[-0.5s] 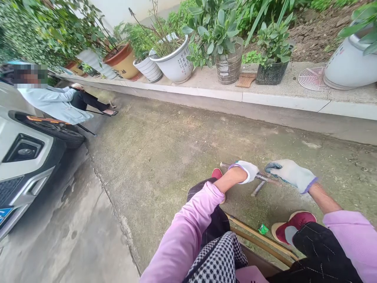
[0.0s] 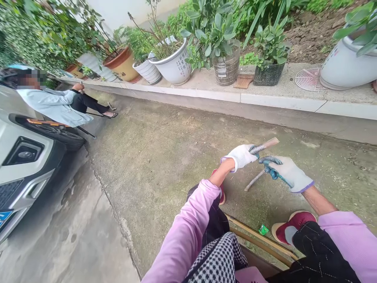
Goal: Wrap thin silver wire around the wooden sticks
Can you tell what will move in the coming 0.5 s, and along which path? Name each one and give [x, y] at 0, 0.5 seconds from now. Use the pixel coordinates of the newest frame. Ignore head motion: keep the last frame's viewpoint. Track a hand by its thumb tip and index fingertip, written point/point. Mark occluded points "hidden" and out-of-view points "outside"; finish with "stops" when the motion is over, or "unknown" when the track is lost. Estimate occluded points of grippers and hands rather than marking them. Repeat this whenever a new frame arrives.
right hand: [261, 164]/[261, 167] [264, 172]/[265, 175]

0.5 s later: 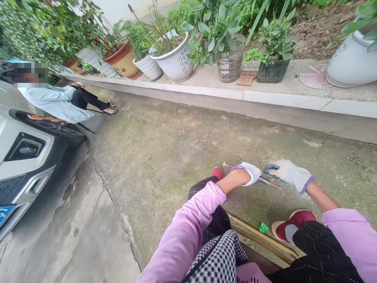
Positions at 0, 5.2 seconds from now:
right hand: [266, 171]/[266, 174] [266, 162]/[261, 164]

